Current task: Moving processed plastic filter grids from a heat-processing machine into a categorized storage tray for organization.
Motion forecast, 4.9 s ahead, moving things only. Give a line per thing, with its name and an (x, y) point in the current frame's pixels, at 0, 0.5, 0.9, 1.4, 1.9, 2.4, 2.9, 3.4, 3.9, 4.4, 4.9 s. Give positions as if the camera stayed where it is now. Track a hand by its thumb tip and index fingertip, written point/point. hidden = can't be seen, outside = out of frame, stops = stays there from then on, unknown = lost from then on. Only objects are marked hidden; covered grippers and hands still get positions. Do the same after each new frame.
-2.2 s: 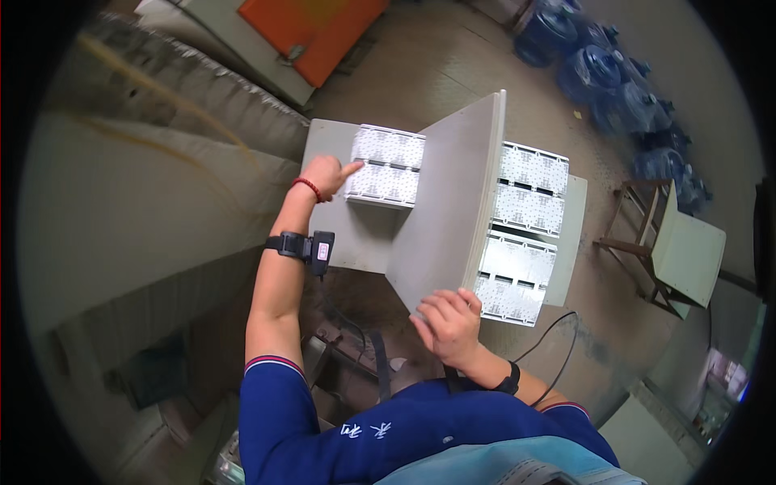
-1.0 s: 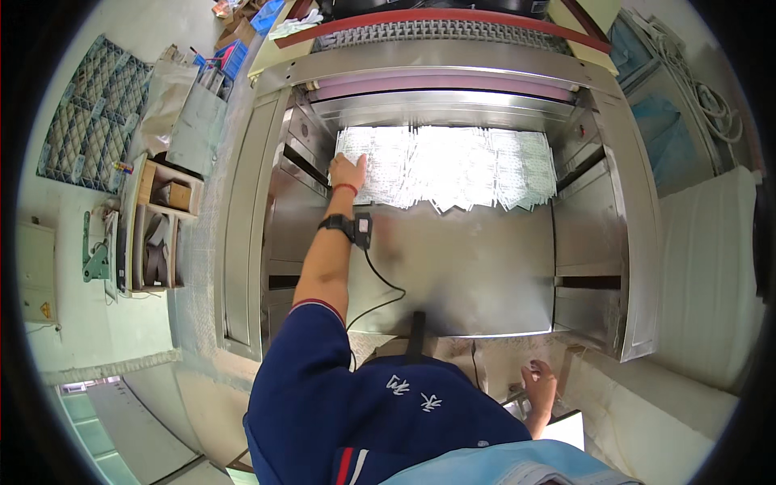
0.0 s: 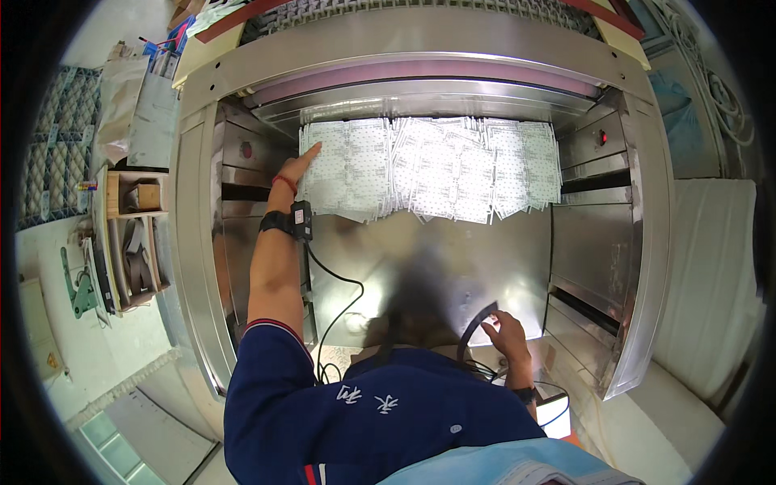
stack of white plastic grids: (347, 167) (356, 180) (364, 216) (361, 220) (357, 214) (350, 228) (348, 233) (356, 250) (382, 289) (416, 295) (419, 292)
stack of white plastic grids: (443, 170) (443, 170) (459, 190) (454, 185) (453, 182) (447, 177) stops
left hand: (319, 148)/(313, 165) (331, 171)/(324, 179) (339, 216)/(336, 219) (333, 227)/(333, 228) (330, 219)/(330, 220) (323, 234)/(322, 231) (322, 244)/(321, 239) (330, 261)/(327, 253) (361, 304)/(357, 282) (392, 309)/(387, 279) (401, 321)/(384, 271)
right hand: (484, 329)/(493, 318) (475, 293)/(482, 283) (480, 215)/(466, 215) (472, 209)/(463, 210) (473, 202)/(464, 209) (478, 195)/(470, 204) (423, 248)/(421, 239) (400, 240)/(395, 237) (410, 305)/(419, 274) (449, 322)/(455, 287) (444, 331)/(474, 286)

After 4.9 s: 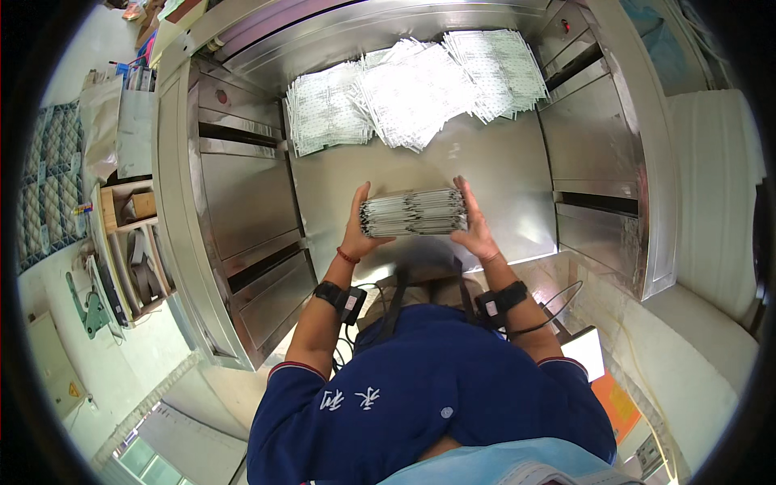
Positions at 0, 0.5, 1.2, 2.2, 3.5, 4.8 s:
stack of white plastic grids: (412, 212) (412, 212) (415, 209) (513, 265) (594, 369) (573, 389)
left hand: (396, 242)/(368, 188) (402, 244)/(371, 189) (398, 238)/(381, 196) (471, 225)/(478, 221) (589, 341)/(586, 335) (540, 318)/(527, 306)
right hand: (443, 240)/(466, 184) (448, 212)/(463, 184) (448, 235)/(453, 188) (505, 284)/(506, 259) (577, 414)/(578, 418) (552, 429)/(553, 432)

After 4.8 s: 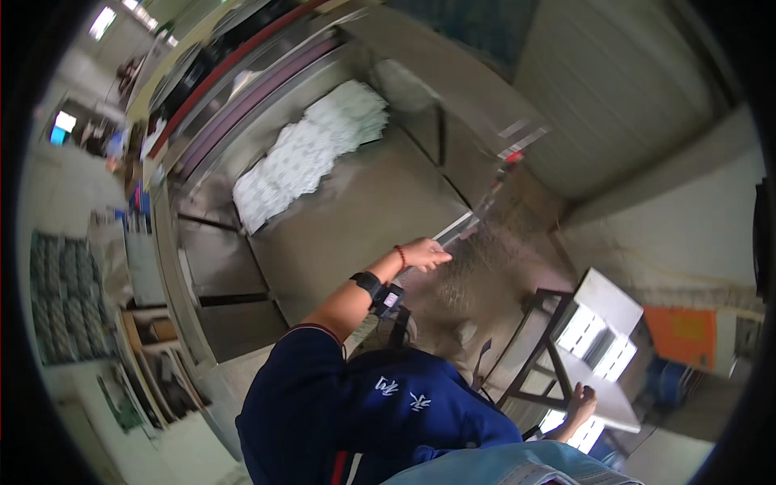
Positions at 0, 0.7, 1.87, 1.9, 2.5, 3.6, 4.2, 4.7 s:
stack of white plastic grids: (303, 154) (294, 169) (298, 197) (298, 197) (319, 224) (320, 205) (316, 198) (325, 204)
left hand: (451, 260)/(444, 262) (276, 185)/(289, 191) (282, 216)/(285, 213) (282, 216)/(284, 213) (299, 238)/(305, 234) (308, 226)/(289, 202) (316, 218)/(289, 195) (315, 217)/(293, 199)
right hand: (581, 388)/(588, 391) (406, 280)/(418, 269) (326, 158)/(338, 159) (321, 155)/(333, 158) (331, 209)/(337, 211) (338, 211)/(343, 171) (326, 181)/(341, 168) (347, 206)/(344, 178)

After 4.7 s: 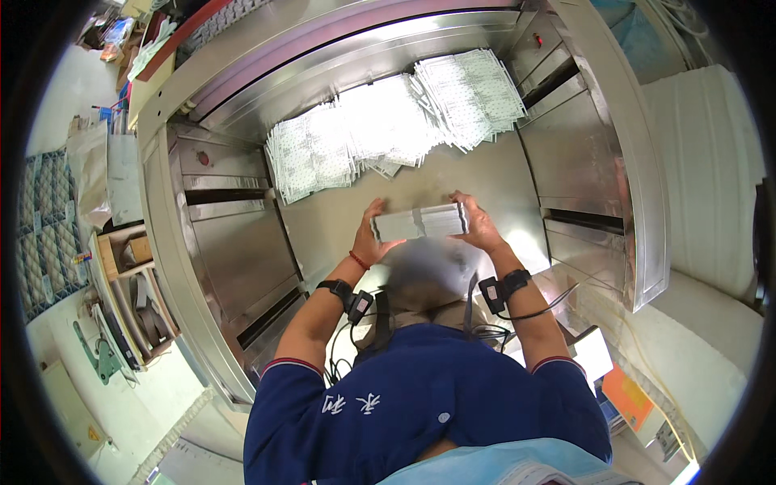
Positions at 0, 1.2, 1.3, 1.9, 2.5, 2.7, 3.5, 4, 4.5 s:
stack of white plastic grids: (420, 223) (575, 348) (579, 350) (589, 363) (585, 363) (585, 363) hidden hidden hidden
left hand: (404, 238)/(382, 210) (586, 342)/(585, 334) (590, 344)/(590, 336) (597, 359)/(596, 353) (589, 364)/(583, 359) (585, 361)/(577, 354) (419, 237)/(414, 233) (414, 153)/(413, 159) (445, 105)/(433, 113)
right hand: (451, 240)/(457, 201) (584, 418)/(584, 420) (585, 421)/(586, 424) (589, 417)/(588, 420) (588, 421)/(585, 425) (586, 420)/(583, 423) (529, 333)/(539, 318) (511, 123)/(530, 118) (485, 68)/(512, 82)

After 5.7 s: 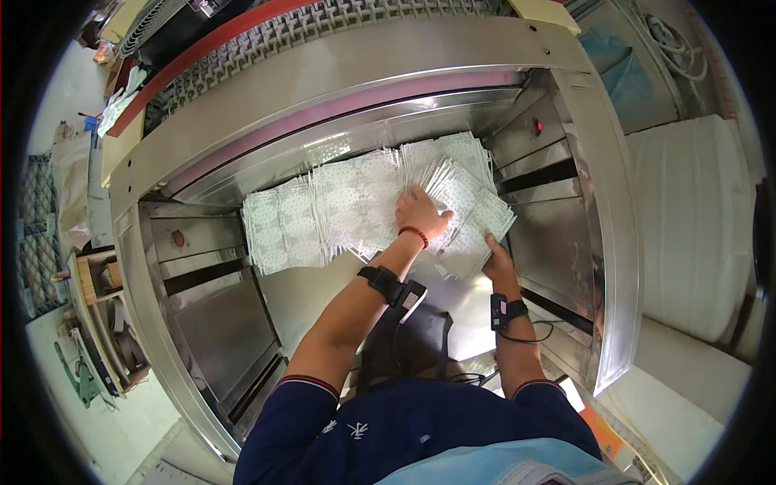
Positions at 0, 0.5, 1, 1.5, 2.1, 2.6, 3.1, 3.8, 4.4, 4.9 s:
stack of white plastic grids: (463, 218) (479, 253) (457, 324) (441, 319) (437, 334) (431, 327) (464, 331) (554, 423) (551, 415) (549, 416)
left hand: (448, 217)/(410, 190) (462, 254)/(432, 228) (445, 318)/(440, 290) (419, 341)/(412, 300) (420, 350)/(405, 300) (408, 340)/(406, 310) (440, 325)/(447, 305) (556, 415)/(555, 409) (550, 418)/(543, 408) (550, 420)/(546, 412)
right hand: (491, 237)/(479, 228) (496, 281)/(488, 269) (485, 344)/(483, 324) (462, 343)/(479, 309) (478, 355)/(488, 315) (456, 357)/(474, 319) (474, 357)/(484, 334) (558, 439)/(563, 430) (555, 427)/(559, 421) (569, 418)/(558, 420)

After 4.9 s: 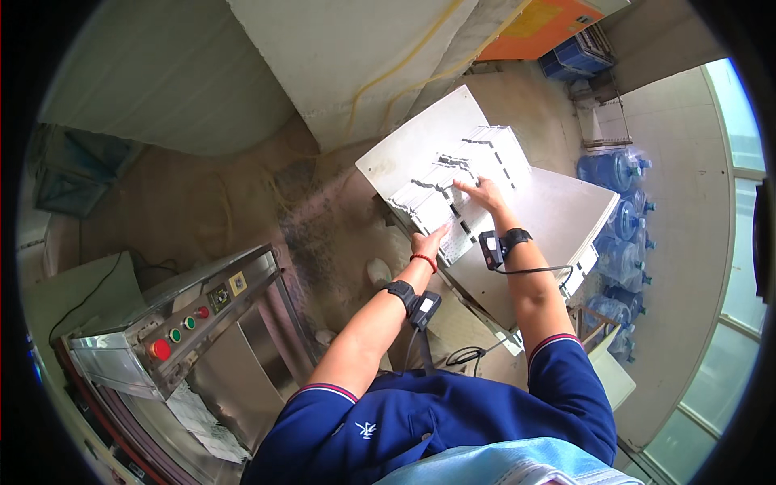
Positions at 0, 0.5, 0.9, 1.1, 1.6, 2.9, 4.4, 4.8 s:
left hand: (451, 231)/(440, 230) (445, 225)/(437, 226) (405, 257)/(386, 249) (317, 311)/(325, 297) (251, 455)/(251, 443) (254, 451)/(258, 444) (269, 444)/(271, 439) (266, 442)/(269, 437)
right hand: (458, 188)/(478, 188) (453, 186)/(476, 189) (501, 190)/(508, 183) (555, 232)/(558, 214) (377, 429)/(369, 406) (240, 395)/(240, 378) (183, 364)/(194, 343) (182, 399)/(177, 386)

